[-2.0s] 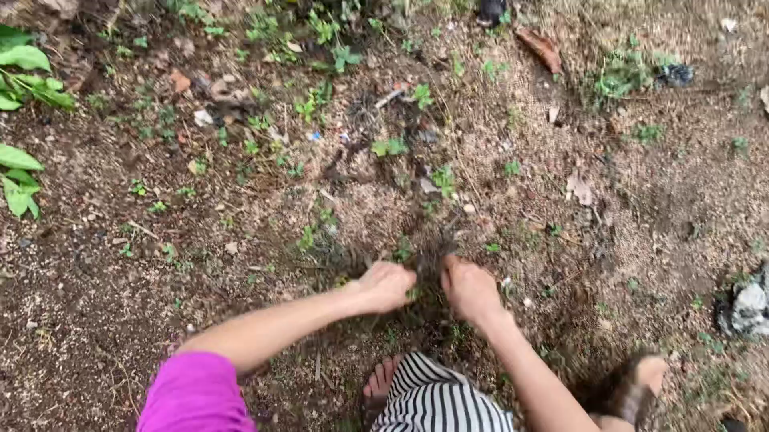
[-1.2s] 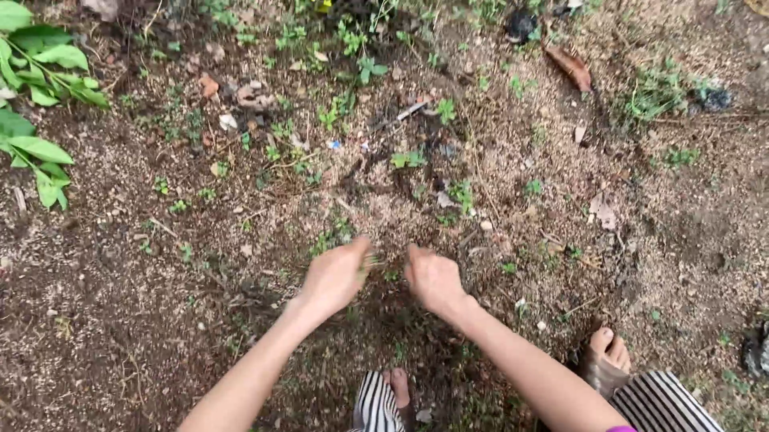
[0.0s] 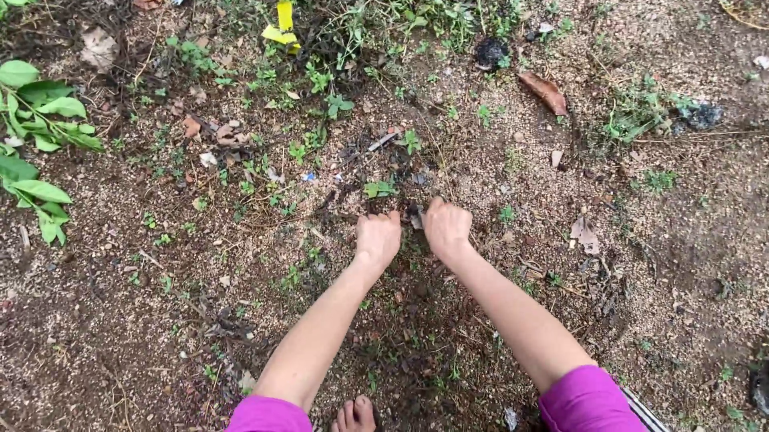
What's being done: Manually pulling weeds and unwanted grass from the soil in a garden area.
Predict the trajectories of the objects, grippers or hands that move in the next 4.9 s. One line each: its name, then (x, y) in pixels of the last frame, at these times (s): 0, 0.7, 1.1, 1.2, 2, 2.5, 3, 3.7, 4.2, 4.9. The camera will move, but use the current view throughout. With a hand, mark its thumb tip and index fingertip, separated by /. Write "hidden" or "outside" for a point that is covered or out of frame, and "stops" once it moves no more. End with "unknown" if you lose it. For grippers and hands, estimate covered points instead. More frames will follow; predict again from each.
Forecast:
handful of small green weeds: hidden hidden (377, 244) (378, 229) (392, 214) (392, 216) hidden hidden (417, 311) (410, 261)
long thin twig: hidden hidden hidden hidden hidden hidden hidden (446, 263) (430, 265) (433, 235)
left hand: (387, 229)/(385, 224) (379, 244)/(386, 244) (366, 243)/(370, 236) (368, 214)/(375, 232) (390, 215)/(388, 191) (390, 217)/(390, 190) (431, 247)/(446, 223) (432, 306)/(425, 280) (403, 294)/(411, 293) (395, 249)/(402, 245)
right hand: (424, 215)/(444, 212) (408, 313)/(431, 309) (403, 225)/(413, 214) (401, 211)/(408, 195) (414, 175)/(412, 150) (403, 244)/(410, 250) (487, 225)/(495, 226) (506, 274)/(517, 275) (490, 260)/(511, 236) (490, 280)/(511, 287)

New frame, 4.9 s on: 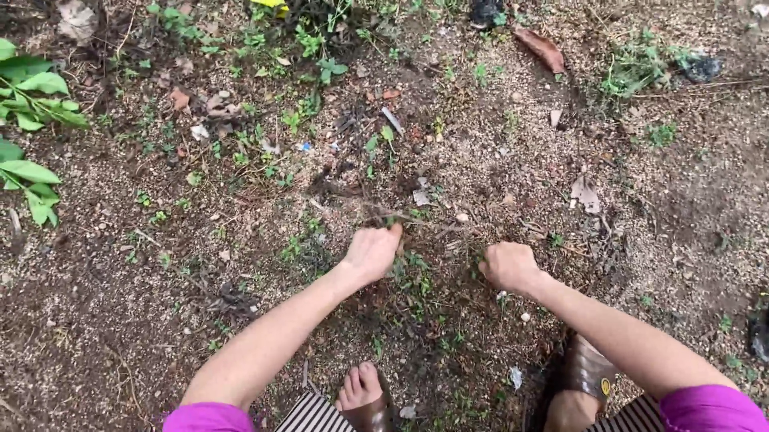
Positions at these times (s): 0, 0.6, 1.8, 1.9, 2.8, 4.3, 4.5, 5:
gray-green weed clump: (634, 68) (634, 68) (634, 68) (634, 68) (634, 68) (634, 68) (667, 87) (652, 131)
handful of small green weeds: (396, 248) hidden (440, 335) (419, 330) hidden hidden hidden hidden
long thin twig: (418, 221) (430, 207) hidden hidden hidden hidden hidden hidden
left hand: (379, 237)/(387, 233) (414, 240)/(410, 239) (460, 373)/(452, 294) (440, 349)/(405, 281) (238, 312)/(227, 277) (565, 139)/(611, 107) (542, 116)/(540, 108) (541, 164)/(541, 154)
right hand: (479, 263)/(501, 269) (443, 283)/(455, 284) (444, 334)/(436, 303) (420, 347)/(411, 309) (515, 271)/(510, 244) (561, 232)/(572, 236) (572, 224)/(581, 229) (614, 121)/(630, 81)

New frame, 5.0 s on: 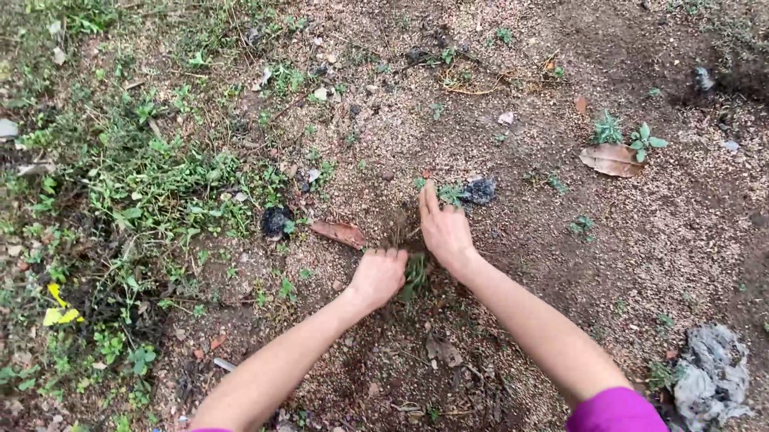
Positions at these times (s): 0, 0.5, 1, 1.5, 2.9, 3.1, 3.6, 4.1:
gray-green weed clump: (413, 270) (401, 253) (413, 292) (416, 364) stops
left hand: (399, 273)/(395, 264) (374, 256)/(379, 247) (380, 295)/(387, 287) (312, 248)/(311, 228) (345, 367)/(332, 371) (322, 306)/(318, 299) (292, 265)/(285, 261) (295, 321)/(293, 325)
right hand: (435, 220)/(429, 187) (431, 210)/(446, 220) (428, 277)/(435, 271) (396, 266)/(397, 258) (376, 274)/(374, 263) (356, 265)/(350, 236) (354, 293)/(368, 283) (375, 303)/(389, 298)

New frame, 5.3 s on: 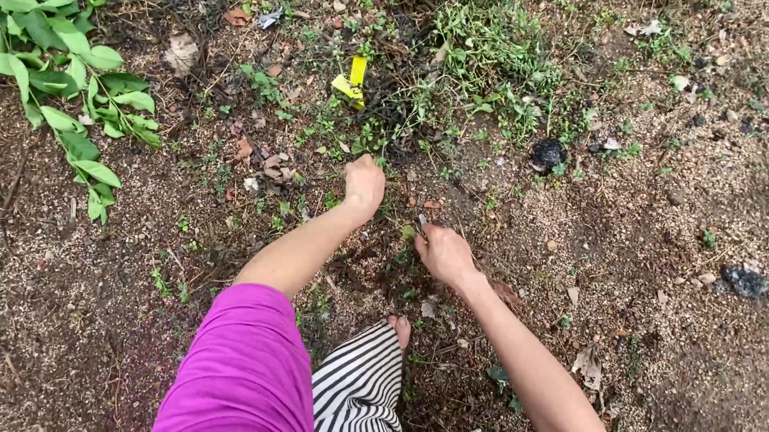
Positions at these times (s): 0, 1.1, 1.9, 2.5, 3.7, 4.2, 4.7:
left hand: (371, 180)/(361, 171) (367, 173)/(359, 178) (359, 180)/(354, 169) (338, 197)/(336, 179) (374, 217)/(361, 226) (359, 185)/(366, 169) (375, 262)/(370, 246)
right hand: (418, 238)/(424, 235) (405, 231)/(410, 233) (405, 234)/(412, 229) (400, 236)/(405, 230) (398, 229)/(405, 219) (402, 220)/(411, 221) (373, 190)/(386, 186)

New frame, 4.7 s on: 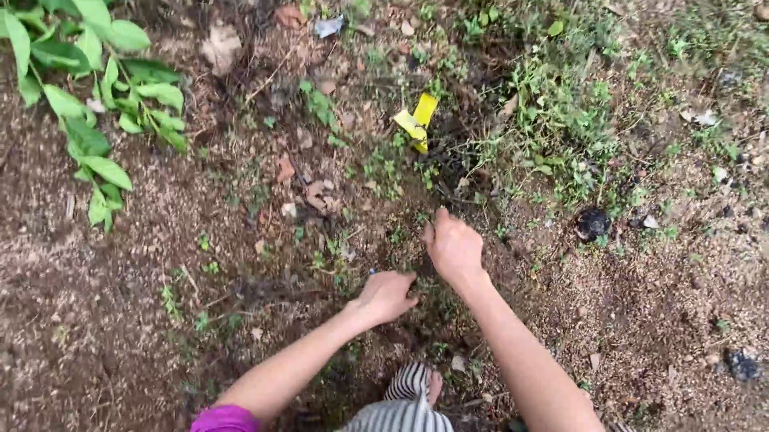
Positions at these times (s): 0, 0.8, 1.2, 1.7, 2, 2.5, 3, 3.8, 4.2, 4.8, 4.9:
left hand: (414, 300)/(408, 279) (353, 259)/(358, 229) (346, 246)/(342, 253) (332, 230)/(327, 216) (349, 281)/(356, 282) (329, 250)/(330, 251) (331, 274)/(333, 268) (346, 230)/(344, 227) (383, 193)/(391, 175) (382, 174)/(378, 171) (388, 176)/(383, 175)
right hand: (428, 225)/(443, 223) (388, 269)/(393, 268) (387, 252)/(396, 249) (379, 246)/(380, 239) (385, 248)/(388, 243) (379, 232)/(373, 223) (376, 210)/(369, 197) (401, 179)/(404, 175) (396, 235)/(400, 237) (412, 191)/(419, 184) (418, 183)/(421, 171)

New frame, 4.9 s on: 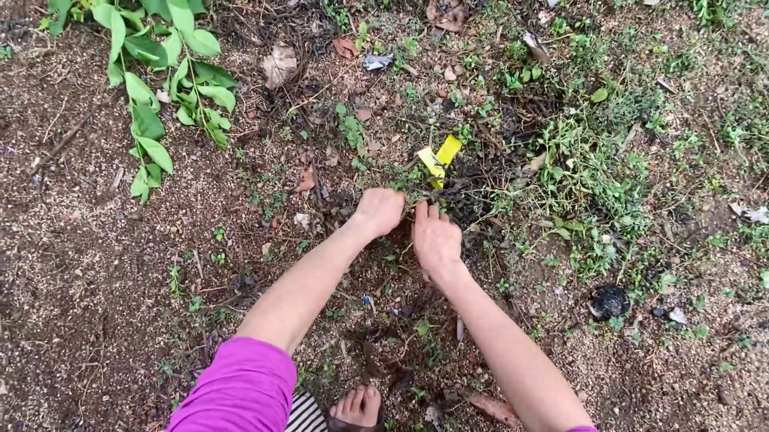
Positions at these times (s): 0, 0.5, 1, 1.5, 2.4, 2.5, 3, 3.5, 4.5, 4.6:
dark tangle of weeds and roots: (466, 198) (466, 198) (440, 224) (217, 209) (97, 221) stops
left hand: (395, 207)/(392, 205) (399, 243)/(397, 232) (415, 214)/(406, 226) (222, 170)/(206, 179) (422, 215)/(417, 218) (419, 222)/(414, 228) (397, 253)/(398, 258) (415, 208)/(426, 187) (458, 247)/(466, 243) (453, 245)/(460, 241)
right hand: (419, 219)/(425, 208) (448, 226)/(444, 193) (424, 236)/(431, 216) (375, 244)/(370, 228) (439, 232)/(451, 230) (441, 234)/(448, 233) (443, 246)/(447, 239) (436, 212)/(442, 219) (499, 246)/(521, 239) (513, 245)/(523, 244)

